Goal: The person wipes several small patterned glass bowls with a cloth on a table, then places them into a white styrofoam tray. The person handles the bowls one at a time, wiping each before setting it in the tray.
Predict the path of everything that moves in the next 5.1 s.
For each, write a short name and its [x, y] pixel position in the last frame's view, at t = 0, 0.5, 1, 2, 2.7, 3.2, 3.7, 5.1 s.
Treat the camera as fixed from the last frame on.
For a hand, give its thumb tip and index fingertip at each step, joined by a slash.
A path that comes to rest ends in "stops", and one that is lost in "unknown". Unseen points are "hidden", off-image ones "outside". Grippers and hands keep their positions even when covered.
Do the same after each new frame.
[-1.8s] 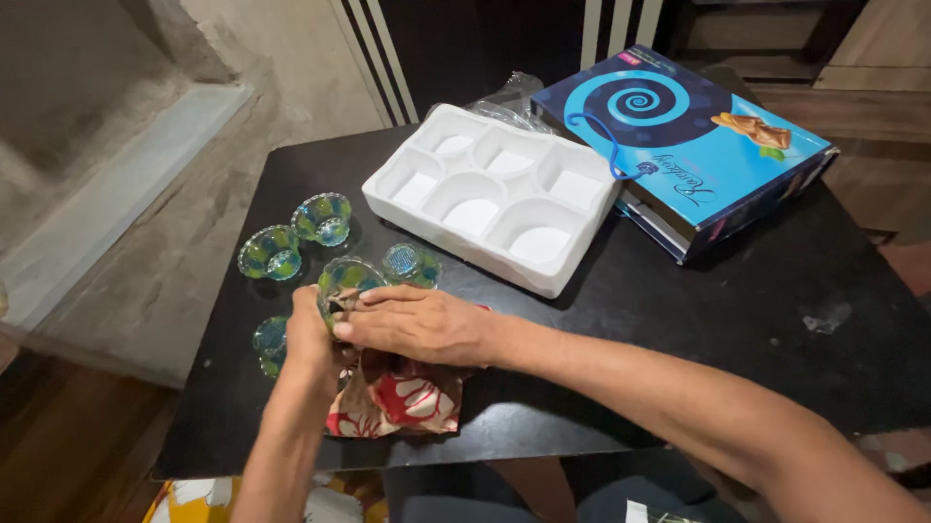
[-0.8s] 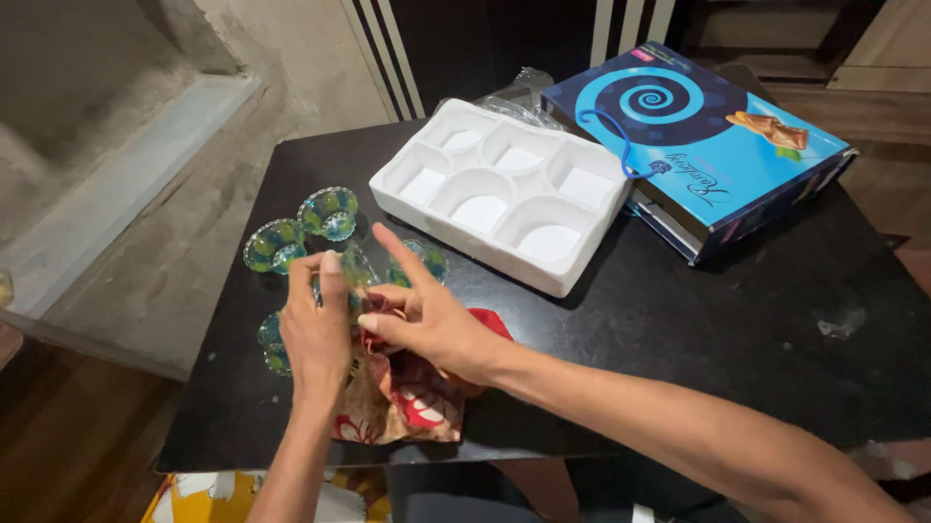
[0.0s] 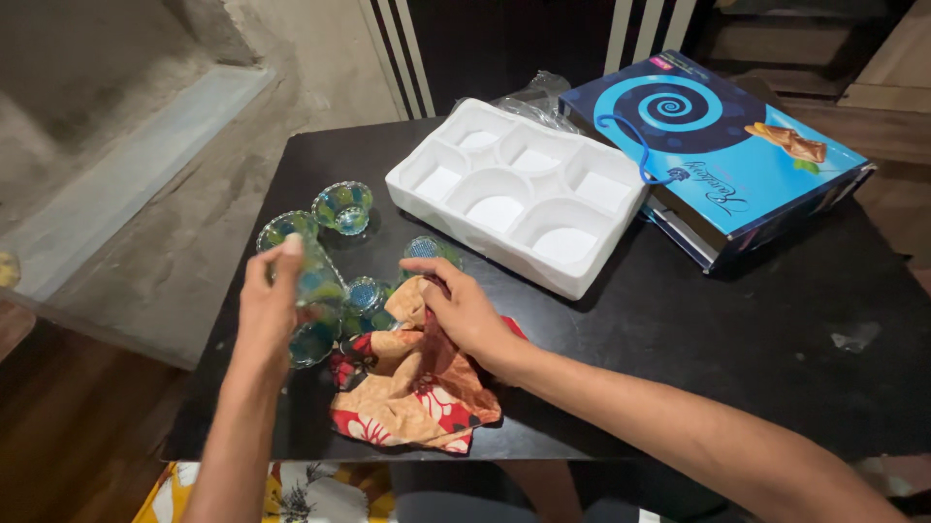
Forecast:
red and beige floral cloth: [415, 378] [420, 373] [426, 358] [424, 345] [421, 345] [423, 347] [420, 345] [430, 333]
green and blue patterned glass bowl: [313, 279] [361, 227] [381, 222] [372, 232] stops
left hand: [292, 241]/[295, 248] [380, 224]/[335, 205] [396, 225]/[367, 207] [389, 239]/[355, 217] [386, 243]/[354, 208] [348, 228]/[331, 206] [334, 234]/[344, 211] [331, 224]/[331, 210]
right hand: [425, 289]/[405, 270] [445, 276]/[427, 256] [438, 263]/[419, 246] [415, 238]/[406, 214] [406, 243]/[398, 215] [406, 239]/[398, 212] [405, 239]/[395, 215] [437, 209]/[426, 193]

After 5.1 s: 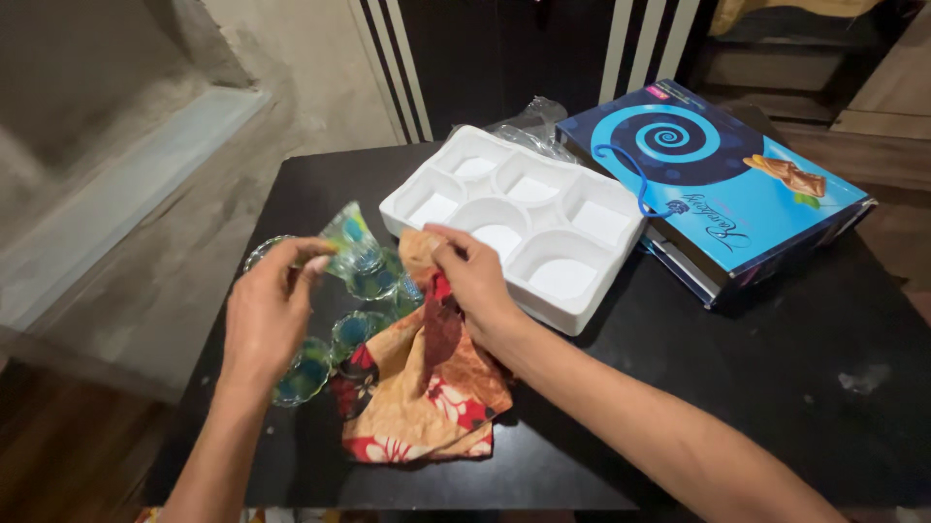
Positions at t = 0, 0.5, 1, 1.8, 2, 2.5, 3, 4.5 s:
red and beige floral cloth: [425, 375] [429, 354] [432, 372] [447, 398] [444, 402] [435, 399] [439, 377] [498, 421]
green and blue patterned glass bowl: [351, 244] [372, 318] [366, 304] [355, 304] [354, 305] [372, 320] [349, 309] [386, 297]
left hand: [322, 264]/[323, 249] [350, 335]/[360, 309] [337, 350]/[357, 305] [329, 359]/[363, 322] [321, 363]/[362, 324] [361, 317]/[327, 258] [358, 323]/[325, 267] [342, 302]/[365, 267]
right hand: [434, 245]/[422, 228] [415, 215]/[413, 190] [412, 326]/[401, 254] [398, 336]/[380, 314] [424, 367]/[385, 322] [404, 350]/[392, 322] [423, 287]/[399, 289] [420, 355]/[388, 314]

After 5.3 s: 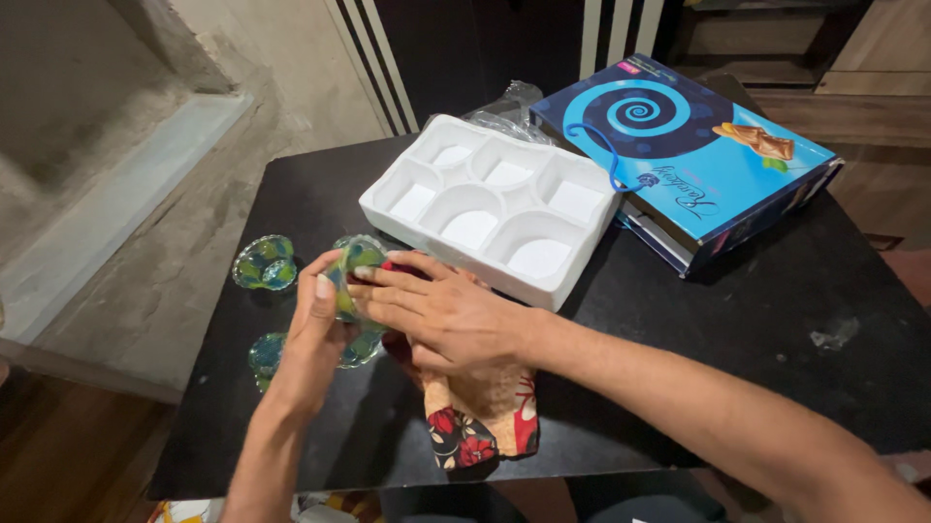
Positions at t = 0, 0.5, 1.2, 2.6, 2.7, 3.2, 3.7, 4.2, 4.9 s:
red and beige floral cloth: [477, 402] [466, 391] [461, 396] [451, 431] [450, 429] [431, 423] [424, 436] [437, 425] [443, 431]
green and blue patterned glass bowl: [359, 282] [361, 295] [363, 297] [339, 292] [335, 292] [329, 295] [328, 297] [344, 305] [344, 311]
left hand: [316, 281]/[346, 256] [320, 259]/[372, 283] [316, 274]/[354, 286] [279, 276]/[314, 273] [277, 274]/[322, 269] [277, 289]/[313, 283] [281, 267]/[339, 277] [302, 268]/[351, 279] [298, 280]/[341, 290]
right hand: [416, 342]/[360, 304] [403, 343]/[367, 322] [401, 338]/[357, 319] [363, 384]/[337, 291] [366, 375]/[321, 320] [364, 367]/[331, 316] [363, 366]/[326, 303] [409, 345]/[350, 329] [381, 356]/[352, 330]

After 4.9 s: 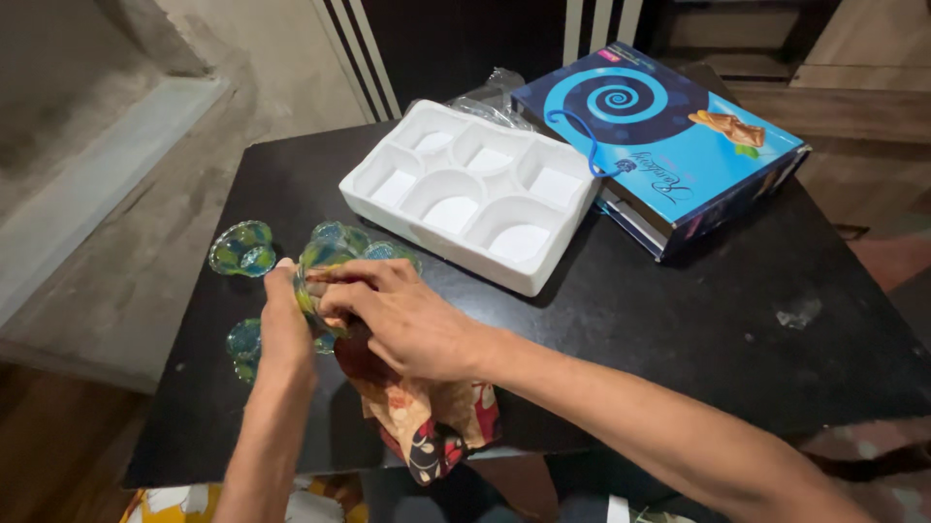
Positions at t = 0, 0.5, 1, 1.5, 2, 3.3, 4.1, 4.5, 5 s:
red and beige floral cloth: [425, 408] [419, 403] [425, 406] [410, 404] [423, 377] [417, 395] [422, 388] [421, 380] [415, 397]
green and blue patterned glass bowl: [326, 295] [320, 295] [325, 291] [315, 270] [323, 286] [324, 273] [333, 273] [332, 270] [321, 271]
left hand: [278, 263]/[323, 274] [269, 278]/[314, 280] [272, 263]/[325, 265] [255, 265]/[308, 265] [265, 263]/[318, 261] [274, 272]/[326, 262] [279, 245]/[342, 254] [278, 240]/[335, 256] [326, 255]/[300, 234]
right hand: [363, 337]/[333, 310] [360, 330]/[328, 314] [375, 359]/[334, 314] [364, 345]/[319, 287] [368, 317]/[328, 302] [359, 333]/[332, 301] [362, 329]/[352, 223] [366, 321]/[343, 300] [342, 331]/[333, 309]

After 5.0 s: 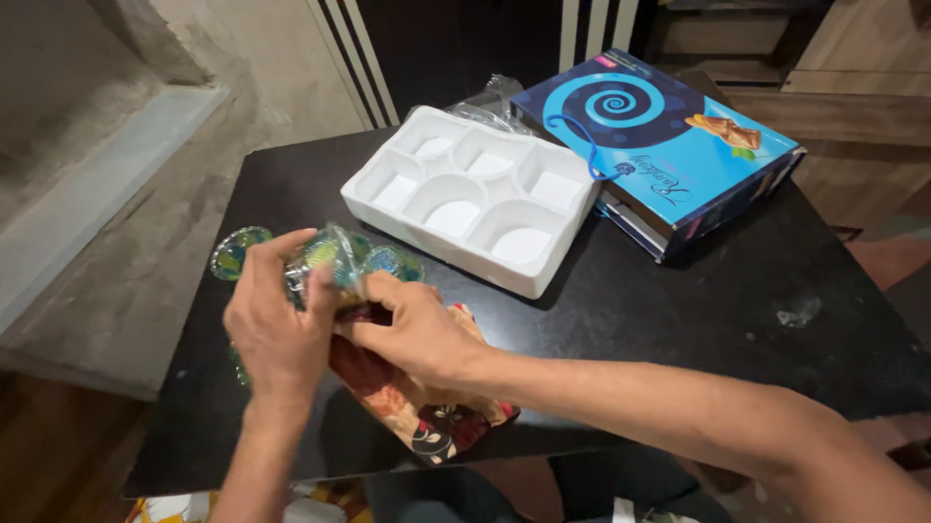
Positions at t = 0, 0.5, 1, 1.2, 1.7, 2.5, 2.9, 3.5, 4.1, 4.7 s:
green and blue patterned glass bowl: [326, 270] [317, 287] [315, 271] [321, 276] [332, 263] [331, 275] [334, 282] [331, 284] [325, 275] [323, 278]
left hand: [331, 254]/[305, 233] [269, 247]/[318, 261] [272, 233]/[315, 238] [272, 243]/[333, 256] [310, 259]/[321, 247] [302, 275]/[316, 254] [281, 256]/[337, 258] [283, 253]/[342, 261] [290, 269]/[318, 252] [284, 272]/[312, 257]
right hand: [347, 330]/[338, 309] [354, 347]/[325, 315] [342, 341]/[332, 306] [362, 325]/[322, 302] [344, 321]/[332, 306] [352, 329]/[340, 298] [345, 340]/[345, 311] [371, 351]/[335, 313] [337, 311]/[329, 305] [336, 320]/[340, 308]

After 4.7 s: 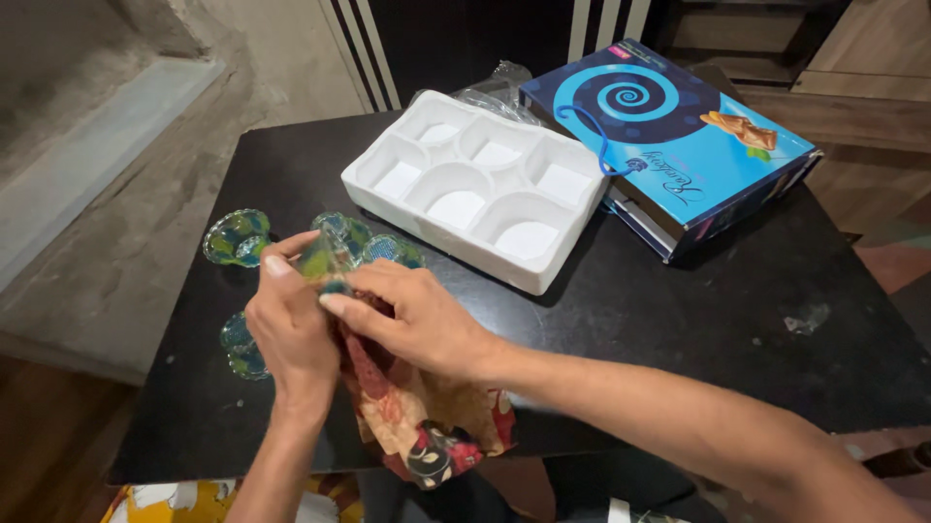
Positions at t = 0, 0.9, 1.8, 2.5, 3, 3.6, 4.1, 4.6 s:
red and beige floral cloth: [422, 402] [421, 404] [419, 403] [428, 372] [415, 366] [407, 357] [406, 365] [400, 361]
green and blue patterned glass bowl: [323, 267] [319, 262] [321, 269] [328, 292] [344, 267] [325, 257] [319, 252] [331, 264]
left hand: [283, 261]/[312, 245] [258, 255]/[299, 240] [263, 259]/[306, 241] [264, 267]/[325, 252] [347, 275]/[314, 258] [354, 264]/[290, 232] [360, 267]/[282, 217] [376, 298]/[302, 225]
right hand: [337, 312]/[341, 299] [343, 311]/[318, 269] [353, 312]/[322, 276] [368, 289]/[334, 259] [394, 228]/[378, 195] [408, 239]/[368, 215] [399, 264]/[374, 222] [390, 245]/[353, 220]

